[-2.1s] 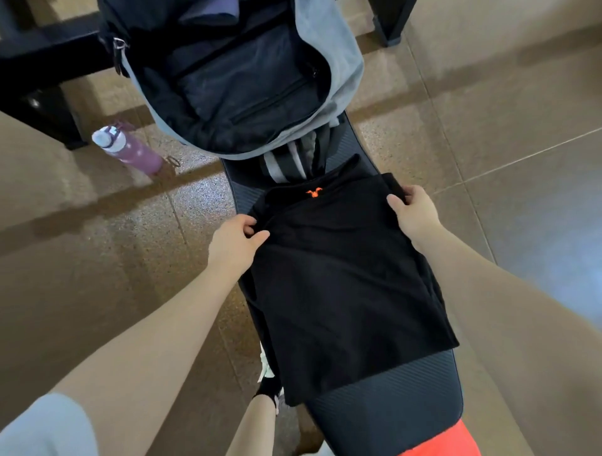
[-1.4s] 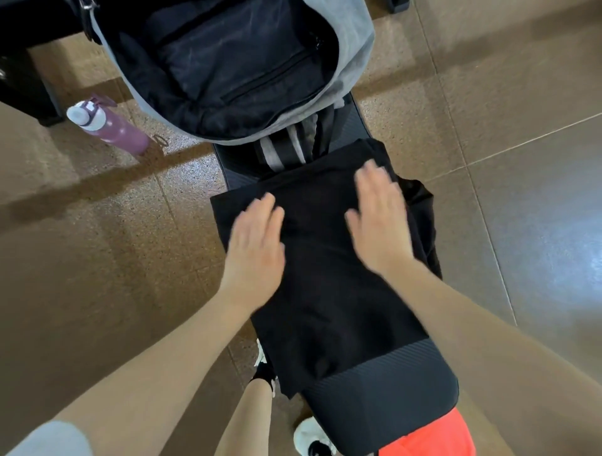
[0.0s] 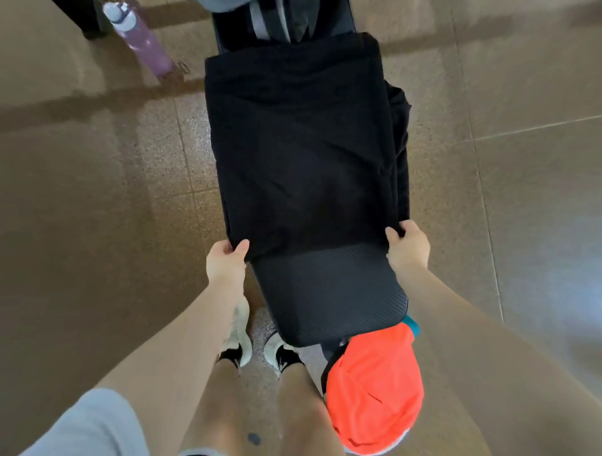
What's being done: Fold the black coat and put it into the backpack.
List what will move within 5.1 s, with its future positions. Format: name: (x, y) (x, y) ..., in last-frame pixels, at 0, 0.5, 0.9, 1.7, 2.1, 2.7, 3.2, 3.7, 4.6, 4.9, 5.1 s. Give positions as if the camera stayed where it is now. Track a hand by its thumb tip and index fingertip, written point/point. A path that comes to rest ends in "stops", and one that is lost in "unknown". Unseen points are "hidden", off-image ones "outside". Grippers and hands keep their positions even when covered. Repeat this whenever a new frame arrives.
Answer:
black coat: (306, 149) (314, 216) (314, 191) (302, 155) (302, 158) (304, 164) (306, 167) (285, 258) (304, 157) (310, 160) (320, 166)
left hand: (242, 240)/(240, 240) (220, 289)/(206, 277) (207, 237)/(211, 209) (266, 132)/(273, 103) (285, 180)/(282, 115) (251, 221)/(263, 168) (224, 209)/(246, 185) (203, 196)/(231, 181) (289, 164)/(289, 119) (300, 180)/(308, 126) (307, 190)/(327, 142)
right hand: (390, 227)/(394, 224) (435, 286)/(430, 275) (423, 225)/(421, 207) (352, 119)/(377, 93) (318, 164)/(332, 137) (331, 234)/(331, 185) (357, 213)/(352, 191) (341, 242)/(346, 229) (332, 173)/(351, 150) (374, 186)/(411, 183) (367, 182)/(390, 192)

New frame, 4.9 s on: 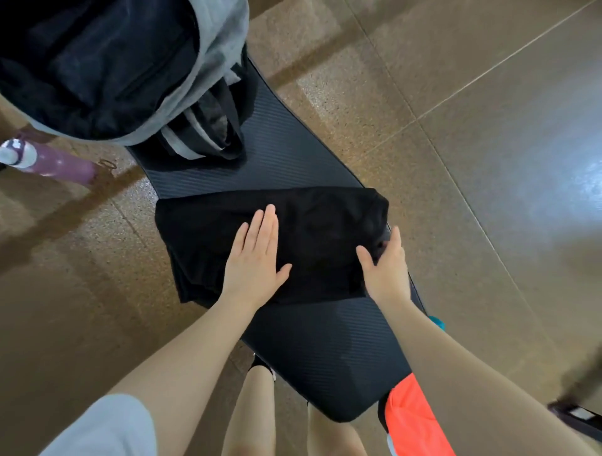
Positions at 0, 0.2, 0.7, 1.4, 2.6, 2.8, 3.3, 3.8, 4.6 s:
black coat: (287, 244) (300, 243) (327, 238) (272, 250) (288, 353) outside outside outside outside
left hand: (285, 267)/(271, 215) (295, 271)/(295, 220) (341, 262)/(339, 208) (247, 228)/(240, 212) (267, 333)/(271, 312) (248, 409)/(245, 385) outside outside outside
right hand: (359, 246)/(391, 224) (350, 241)/(373, 236) (390, 230)/(390, 223) (277, 266)/(265, 245) (298, 325)/(295, 299) (298, 402)/(288, 367) outside outside outside

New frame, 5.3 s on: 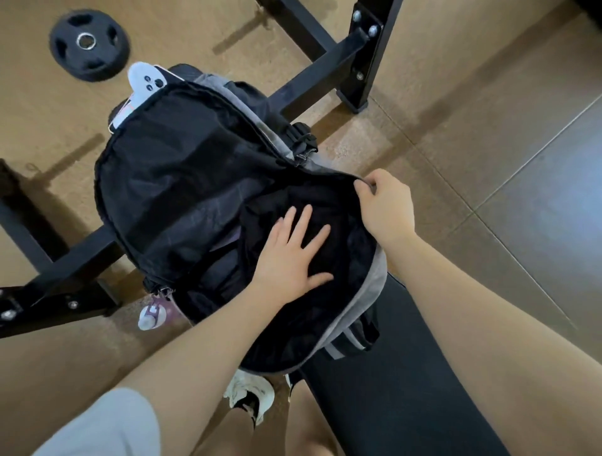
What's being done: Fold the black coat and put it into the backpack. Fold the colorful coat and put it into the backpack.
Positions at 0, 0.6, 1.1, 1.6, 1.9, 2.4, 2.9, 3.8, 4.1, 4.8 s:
black coat: (306, 240) (296, 250) (325, 303) hidden hidden hidden hidden hidden hidden hidden
left hand: (331, 270)/(330, 225) (294, 272)/(292, 230) (427, 392)/(444, 339) outside outside outside outside unknown
right hand: (360, 177)/(362, 190) (335, 259)/(338, 229) outside/(481, 449) outside outside outside outside unknown

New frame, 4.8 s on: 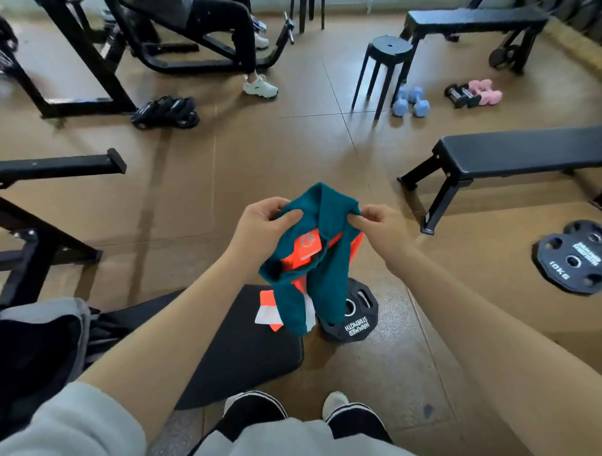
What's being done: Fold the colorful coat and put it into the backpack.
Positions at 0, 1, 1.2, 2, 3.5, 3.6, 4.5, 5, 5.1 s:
orange, teal and white coat: (310, 259) (339, 282) (350, 297) (292, 405) (213, 334) (215, 335) (208, 334) (214, 332) (215, 333)
left hand: (296, 214)/(301, 214) (292, 264)/(308, 264) (337, 297)/(328, 273) (224, 408)/(230, 401) (186, 286)/(183, 286) (187, 284)/(184, 284) (246, 328)/(244, 308) (263, 319)/(254, 292) (265, 321)/(254, 292)
right hand: (349, 217)/(349, 224) (373, 212)/(371, 218) (394, 238)/(381, 235) (317, 355)/(299, 361) (238, 273)/(235, 276) (238, 273)/(235, 275) (263, 324)/(263, 324) (274, 325)/(285, 314) (285, 328)/(288, 317)

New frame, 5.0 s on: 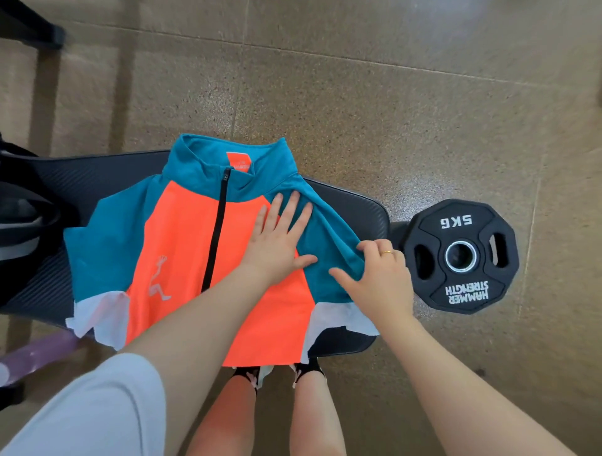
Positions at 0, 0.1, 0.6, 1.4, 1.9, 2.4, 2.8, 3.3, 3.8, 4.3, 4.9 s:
orange, teal and white coat: (221, 254) (222, 255) (219, 251) (225, 256) (175, 274) (75, 308) (133, 303) (200, 276) (210, 257) (202, 254) (191, 260)
left hand: (316, 253)/(308, 197) (317, 257)/(308, 197) (320, 261)/(307, 196) (82, 266)/(77, 248) (91, 294)/(84, 293) outside (57, 317)/(68, 293) (121, 249)/(128, 227) (129, 181)/(128, 189) (104, 226)/(110, 223) (82, 259)/(68, 273)
right hand: (335, 273)/(359, 257) (353, 281)/(365, 266) (400, 235)/(402, 240) (138, 263)/(158, 256) (79, 243)/(85, 222) outside (128, 264)/(104, 267) (190, 194)/(192, 169) (193, 138)/(202, 136) (143, 230)/(174, 225) (174, 245)/(179, 250)

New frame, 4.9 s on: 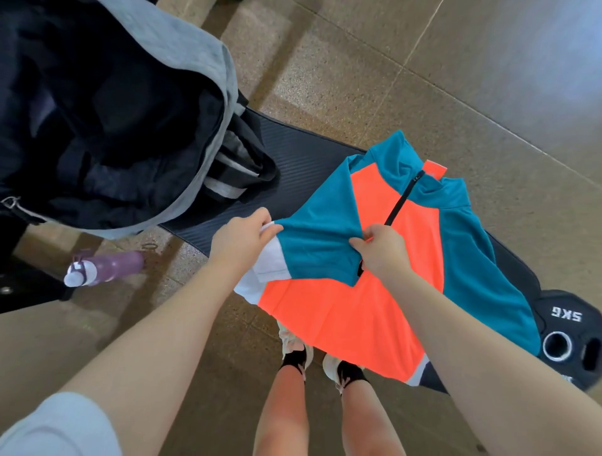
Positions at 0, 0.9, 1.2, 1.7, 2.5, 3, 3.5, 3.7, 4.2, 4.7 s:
orange, teal and white coat: (376, 263) (364, 250) (374, 256) (376, 251) (390, 256) (365, 249) (360, 246) (358, 246) (362, 246) (364, 250)
left hand: (277, 221)/(260, 227) (336, 210)/(323, 170) (361, 235)/(351, 192) (453, 305)/(479, 267) (412, 260)/(425, 263) (354, 248)/(355, 247) (346, 258)/(335, 264) (363, 249)/(363, 253) (373, 267)/(360, 273) (350, 272)/(353, 275)
right hand: (351, 240)/(359, 247) (342, 195)/(355, 157) (387, 224)/(395, 192) (504, 304)/(517, 294) (477, 283)/(462, 268) (433, 247)/(447, 217) (404, 267)/(435, 226) (393, 324)/(412, 297) (456, 330)/(454, 333) (416, 302)/(414, 304)

